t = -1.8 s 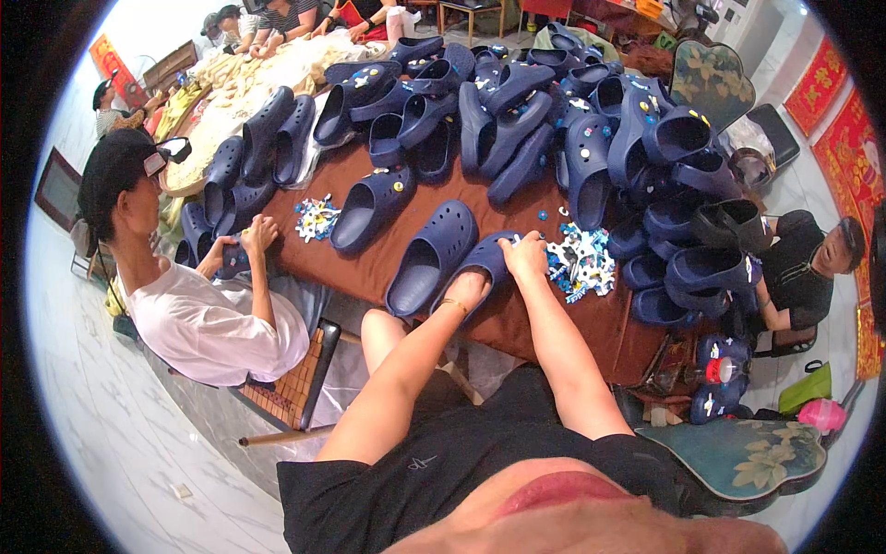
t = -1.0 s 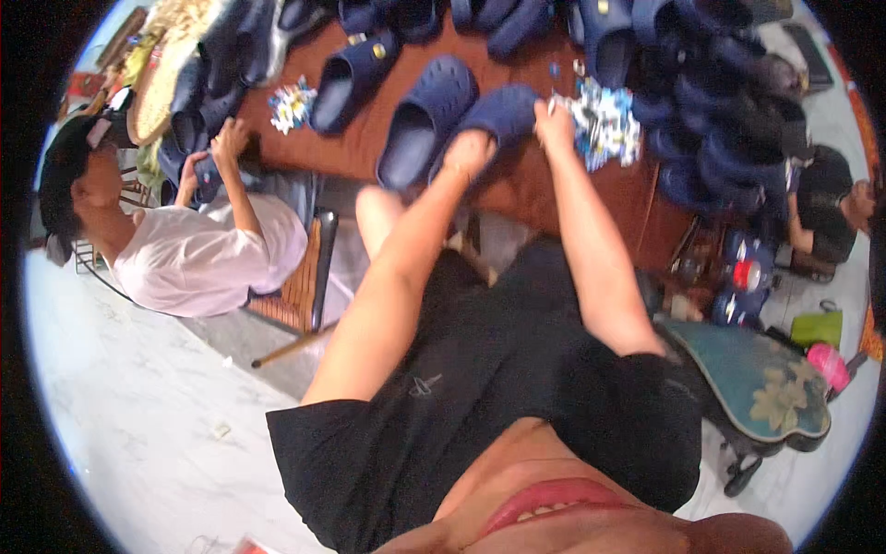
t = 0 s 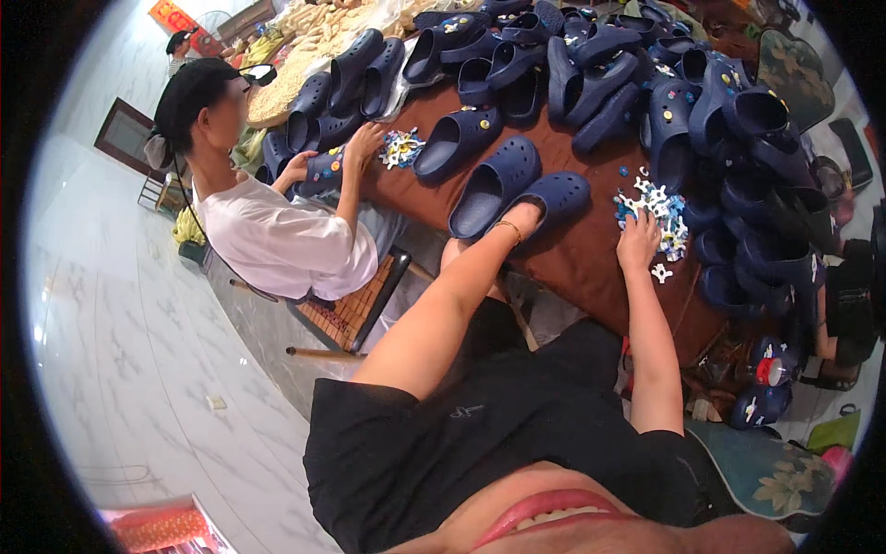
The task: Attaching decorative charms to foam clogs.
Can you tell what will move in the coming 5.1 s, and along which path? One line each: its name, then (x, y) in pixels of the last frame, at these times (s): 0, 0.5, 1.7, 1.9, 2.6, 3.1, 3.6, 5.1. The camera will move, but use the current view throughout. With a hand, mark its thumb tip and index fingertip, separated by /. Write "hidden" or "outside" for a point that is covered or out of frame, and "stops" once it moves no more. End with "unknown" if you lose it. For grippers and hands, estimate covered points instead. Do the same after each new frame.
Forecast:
navy foam clog: (551, 201) (581, 229) (568, 227) (565, 215) (568, 216) (571, 227) (567, 223) (567, 235)
left hand: (569, 211)/(569, 206) (573, 253)/(571, 242) (566, 249)/(555, 248) (566, 241)/(554, 241) (570, 244)/(560, 243) (569, 251)/(561, 248) (569, 250)/(560, 250) (572, 255)/(566, 257)
right hand: (631, 231)/(634, 218) (654, 228)/(654, 216) (629, 227)/(629, 225) (628, 225)/(628, 226) (602, 204)/(598, 195) (602, 217)/(598, 210) (631, 190)/(636, 190) (591, 206)/(591, 201)

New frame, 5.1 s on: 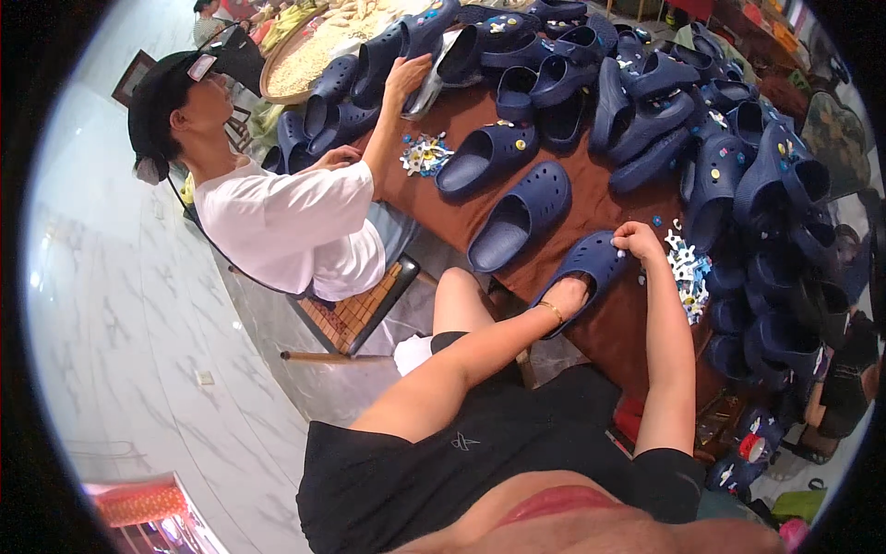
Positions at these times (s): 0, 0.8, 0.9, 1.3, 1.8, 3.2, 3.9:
navy foam clog: (587, 270) (584, 261) stops
bright blue charm: hidden hidden hidden hidden hidden (579, 208) (583, 184)
right hand: (617, 243)/(618, 237) (607, 240)/(612, 230) (604, 237)/(609, 228) (655, 213)/(655, 209) (579, 236)/(581, 229) (587, 209)/(584, 205) (587, 187)/(580, 186)

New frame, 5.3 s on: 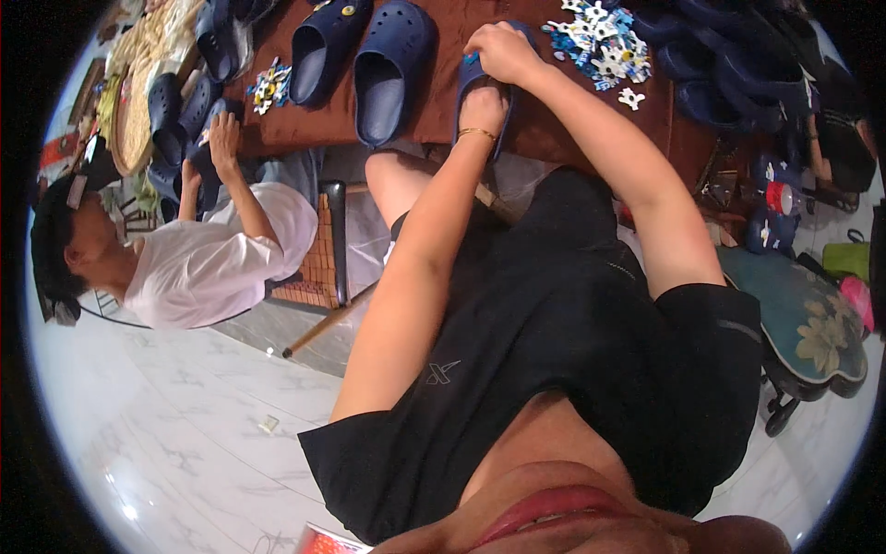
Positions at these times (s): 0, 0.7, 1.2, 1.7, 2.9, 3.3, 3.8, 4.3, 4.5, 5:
navy foam clog: (487, 80) (493, 69) (491, 69) (491, 66) (494, 71) (488, 68) (496, 68) outside hidden hidden
navy foam clog: (392, 71) (392, 71) (392, 71) (392, 71) (392, 71) (392, 71) (392, 71) (392, 71) (392, 71) (392, 50)
small pink and white charm: hidden hidden (520, 56) (517, 57) (516, 67) (512, 72) (508, 55) hidden hidden hidden
left hand: (505, 99)/(495, 102) (504, 97)/(491, 102) (506, 97)/(494, 103) (507, 99)/(495, 105) (506, 104)/(496, 105) (508, 108)/(499, 113) (494, 93)/(483, 89) (561, 67)/(565, 35) (484, 71)/(483, 37) (393, 92)/(377, 74)
right hand: (486, 51)/(475, 50) (562, 55)/(561, 52) (521, 62)/(525, 54) (524, 55)/(522, 51) (511, 69)/(536, 77) (514, 77)/(536, 75) (507, 109)/(516, 107) (588, 57)/(606, 38) outside outside

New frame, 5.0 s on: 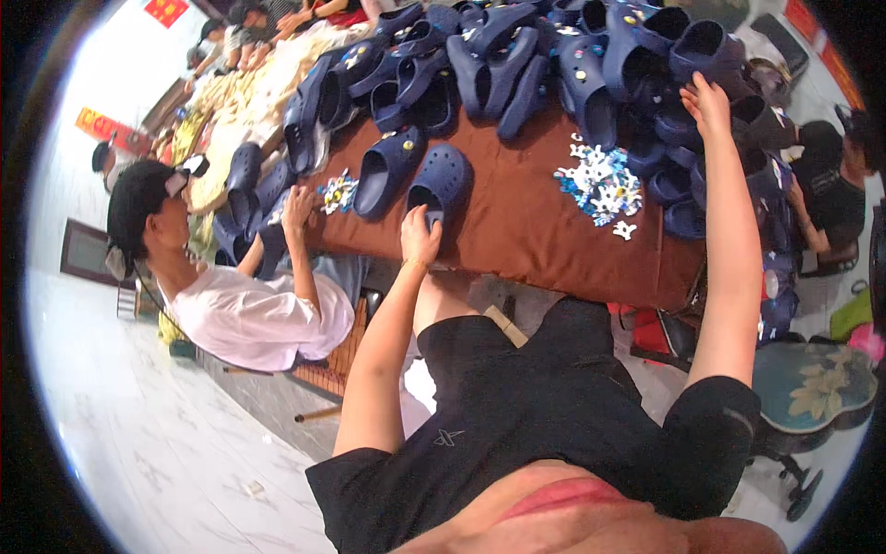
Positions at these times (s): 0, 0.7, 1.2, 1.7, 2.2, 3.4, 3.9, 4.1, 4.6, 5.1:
navy foam clog: (438, 187) (495, 207) (495, 211) (501, 216) stops
white astronaut charm: hidden hidden hidden hidden (536, 176) (516, 181) stops
left hand: (435, 222)/(424, 205) (496, 239)/(499, 228) (519, 212)/(517, 198) (503, 232)/(502, 228) (504, 245)/(501, 251) (509, 244)/(507, 250) stops
right hand: (695, 74)/(695, 80) (585, 180)/(584, 176) (575, 170)/(578, 168) (563, 167)/(568, 166) (548, 172)/(546, 173) (533, 177)/(538, 169) (566, 173)/(567, 166) (560, 176)/(560, 170) (533, 215)/(534, 210) (532, 221)/(543, 221)

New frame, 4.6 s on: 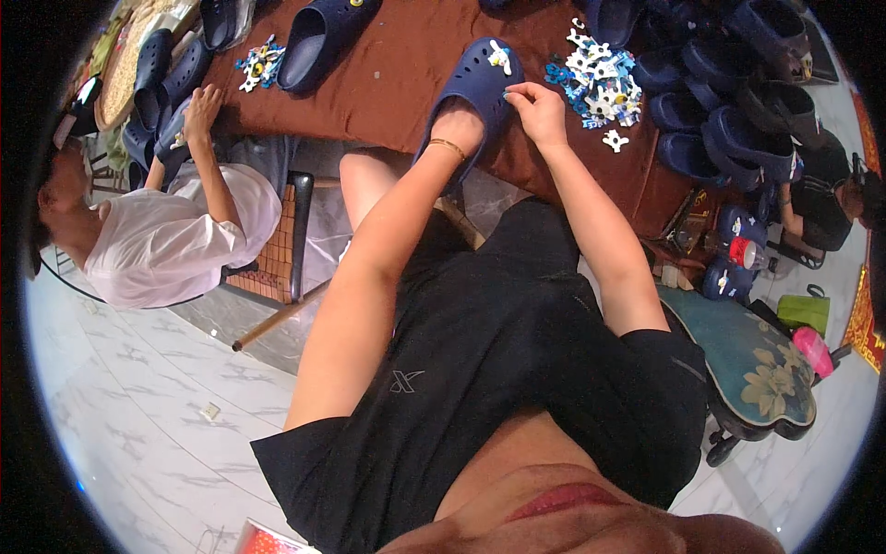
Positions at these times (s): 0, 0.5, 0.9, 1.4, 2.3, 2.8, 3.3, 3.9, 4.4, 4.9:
navy foam clog: (475, 94) (474, 94) (482, 90) (482, 95) (468, 94) (472, 96) (476, 92) (629, 120) (671, 182) (616, 49)
left hand: (473, 124)/(469, 130) (475, 128)/(470, 133) (479, 124)/(473, 125) (476, 122)/(472, 126) (483, 124)/(479, 129) (481, 124)/(478, 129) (465, 124)/(460, 124) (579, 184)/(588, 172) (556, 184)/(571, 171) (463, 122)/(464, 105)
right hand: (511, 97)/(513, 92) (506, 102)/(518, 104) (514, 99)/(527, 110) (573, 64)/(571, 64) (485, 72)/(480, 68) (497, 61)/(485, 57) (497, 163)/(496, 155) (560, 183)/(581, 166) (656, 233)/(677, 222) (626, 106)/(625, 95)

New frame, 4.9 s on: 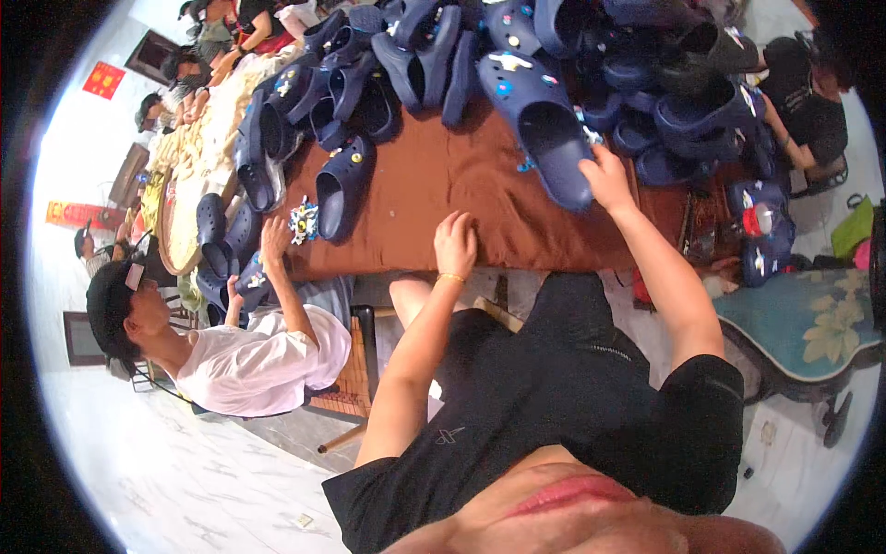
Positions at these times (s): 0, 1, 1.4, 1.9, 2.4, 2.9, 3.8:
navy foam clog: (537, 122) outside stops
navy foam clog with charms: (460, 78) (493, 77) (456, 203) (467, 207) (470, 197) stops
left hand: (473, 231)/(469, 217) (468, 232)/(463, 216) (449, 214)/(428, 203) (441, 225)/(438, 200) (465, 225)/(469, 207) (469, 215)/(468, 196) (473, 219)/(472, 203)
right hand: (586, 159)/(584, 150) (487, 96)/(492, 98) (485, 233)/(482, 230) (570, 197)/(568, 194) (646, 157)/(616, 147) (665, 149)/(634, 135) (605, 290)/(608, 271)

